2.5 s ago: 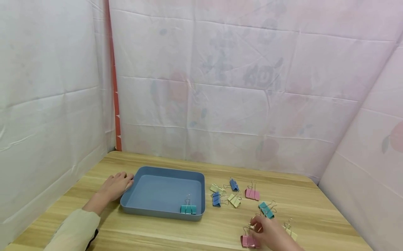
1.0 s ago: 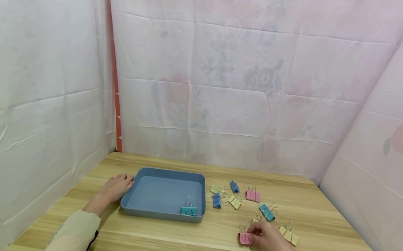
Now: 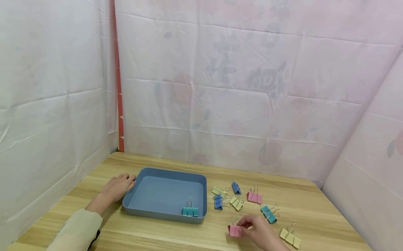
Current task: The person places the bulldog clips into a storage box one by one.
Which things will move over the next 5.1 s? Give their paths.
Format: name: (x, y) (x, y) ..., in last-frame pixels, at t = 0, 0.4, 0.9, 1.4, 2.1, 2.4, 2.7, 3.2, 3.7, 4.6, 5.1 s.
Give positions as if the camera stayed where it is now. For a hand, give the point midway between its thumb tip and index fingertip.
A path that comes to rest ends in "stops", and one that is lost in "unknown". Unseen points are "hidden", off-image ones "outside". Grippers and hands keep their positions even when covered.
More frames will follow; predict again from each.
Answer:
pink bulldog clip: (236, 231) (232, 228) (228, 223) (219, 218) (212, 212) (207, 209) (203, 206) (194, 205) (185, 202) (171, 202) (167, 206)
right hand: (246, 234) (240, 231) (236, 226) (228, 222) (219, 215) (215, 212) (211, 209) (202, 207) (193, 205) (179, 203) (176, 207)

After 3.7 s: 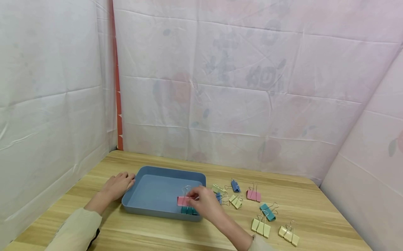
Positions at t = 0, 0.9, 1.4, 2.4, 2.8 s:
pink bulldog clip: (184, 201) (171, 200) (167, 205) (170, 208) (170, 208)
right hand: (192, 203) (179, 201) (176, 205) (181, 203) (196, 199)

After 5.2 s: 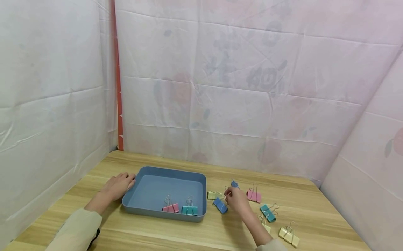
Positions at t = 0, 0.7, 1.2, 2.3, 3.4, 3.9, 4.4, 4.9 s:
blue bulldog clip: (220, 206) (222, 214) (222, 216) (222, 218) (216, 214) (208, 206) (200, 199) (197, 191)
right hand: (234, 198) (232, 205) (229, 217) (230, 220) (223, 215) (215, 208) (207, 201) (204, 193)

